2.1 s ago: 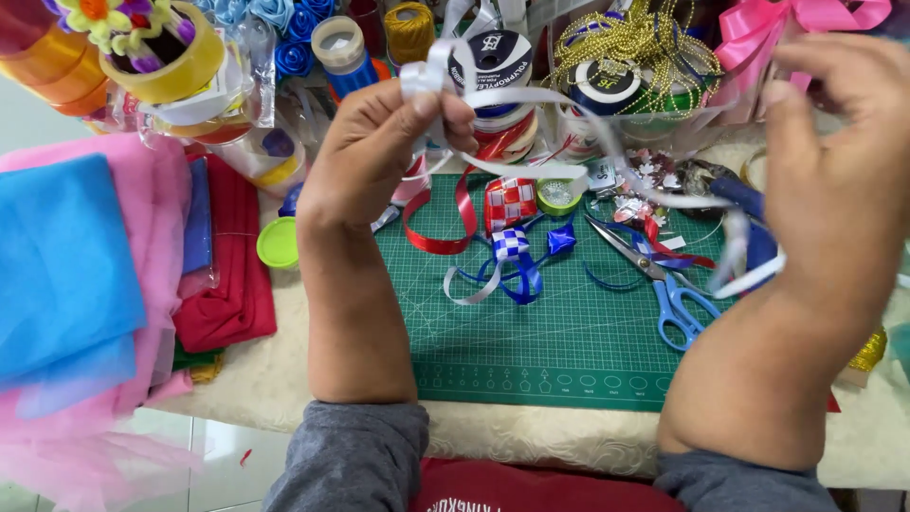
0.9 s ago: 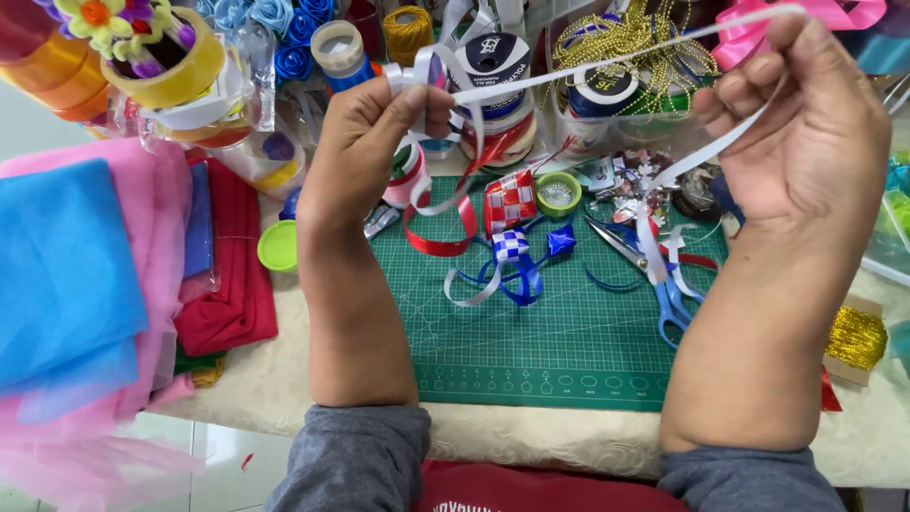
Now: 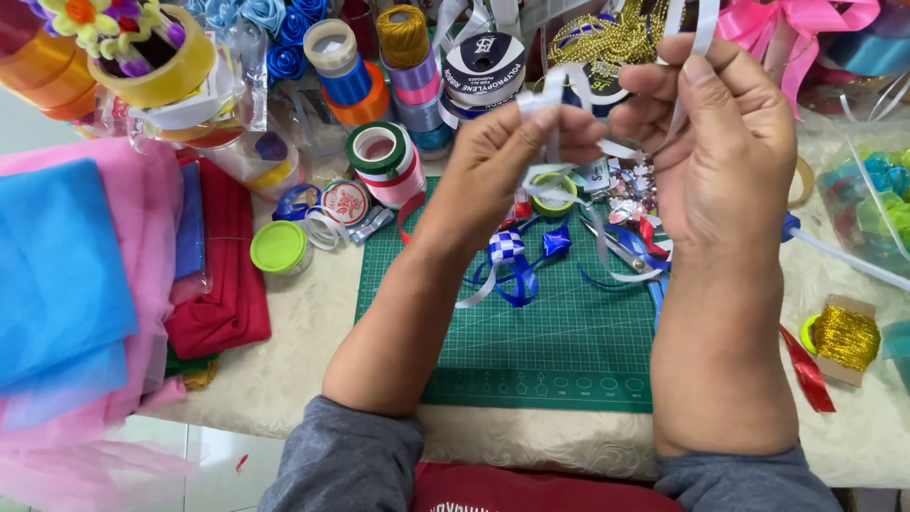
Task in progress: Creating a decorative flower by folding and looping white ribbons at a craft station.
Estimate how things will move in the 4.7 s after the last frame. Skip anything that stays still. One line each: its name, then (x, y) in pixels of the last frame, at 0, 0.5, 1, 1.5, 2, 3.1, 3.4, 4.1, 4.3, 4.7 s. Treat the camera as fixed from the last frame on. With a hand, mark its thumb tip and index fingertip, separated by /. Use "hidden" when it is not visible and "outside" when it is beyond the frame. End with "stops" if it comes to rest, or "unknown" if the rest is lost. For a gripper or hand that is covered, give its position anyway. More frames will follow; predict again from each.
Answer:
white satin ribbon: (590, 114) (510, 88) (546, 107) (503, 72) (462, 74) (511, 84) (591, 109) (601, 161) (497, 139) (347, 75)
left hand: (552, 117)/(590, 121) (457, 75)/(486, 64) (545, 150)/(579, 135) (490, 96)/(507, 97) (449, 72)/(422, 115) (516, 119)/(551, 109) (580, 151)/(614, 150) (574, 187)/(608, 201) (464, 156)/(508, 173) (272, 54)/(291, 34)
right hand: (690, 61)/(663, 50) (644, 79)/(615, 94) (606, 110)/(592, 158) (679, 101)/(644, 112) (833, 115)/(783, 106) (748, 114)/(706, 109) (672, 148)/(630, 151) (824, 52)/(781, 41) (725, 57)/(687, 66) (578, 244)/(571, 255)

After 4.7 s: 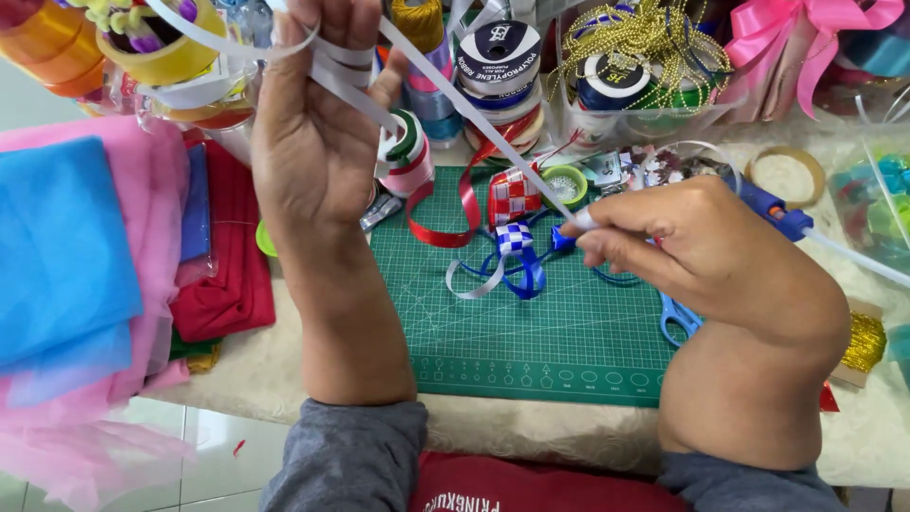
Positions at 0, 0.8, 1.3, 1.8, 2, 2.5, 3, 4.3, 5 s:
white satin ribbon: (370, 57) (535, 71) (597, 112) (624, 134) (639, 150) (489, 106) (548, 113) (624, 89) (621, 96)
left hand: (294, 32)/(314, 11) (536, 110)/(581, 102) (577, 155)/(617, 163) (601, 169)/(633, 176) (611, 189)/(639, 201) (467, 88)/(519, 90) (397, 32)/(427, 7) (611, 134)/(633, 118) (620, 143)/(586, 171)
right hand: (596, 239)/(586, 250) (826, 130)/(769, 115) (659, 158)/(610, 181) (763, 88)/(731, 68) (789, 69)/(767, 41) (576, 162)/(559, 144) (673, 90)/(647, 77) (642, 92)/(624, 71) (623, 98)/(606, 84)

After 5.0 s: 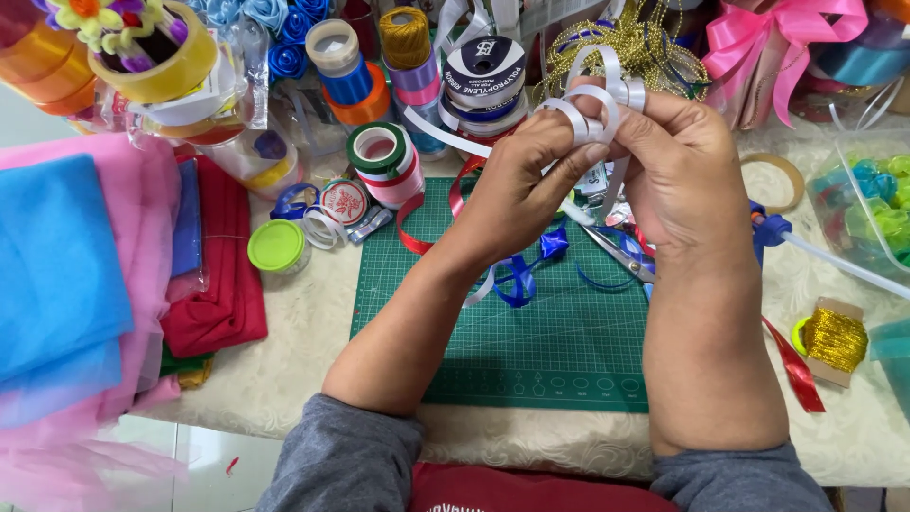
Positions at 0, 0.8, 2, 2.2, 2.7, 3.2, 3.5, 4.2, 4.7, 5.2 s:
white satin ribbon: (600, 107) (596, 112) (571, 105) (570, 104) (571, 95) (583, 99) (583, 104) (574, 105) (593, 88) (586, 97)
left hand: (600, 151)/(569, 179) (594, 153)/(575, 170) (562, 112)/(598, 95) (558, 115)/(597, 94) (559, 115)/(575, 118) (564, 122)/(565, 113) (564, 129)/(560, 121) (563, 120)/(570, 126) stops
right hand: (602, 108)/(586, 95) (600, 112)/(584, 99) (559, 145)/(550, 148) (557, 147)/(546, 143) (568, 128)/(564, 131) (574, 132)/(569, 123) (572, 139)/(576, 148) (569, 143)/(559, 140) (600, 120)/(594, 112) (575, 126)/(572, 110)

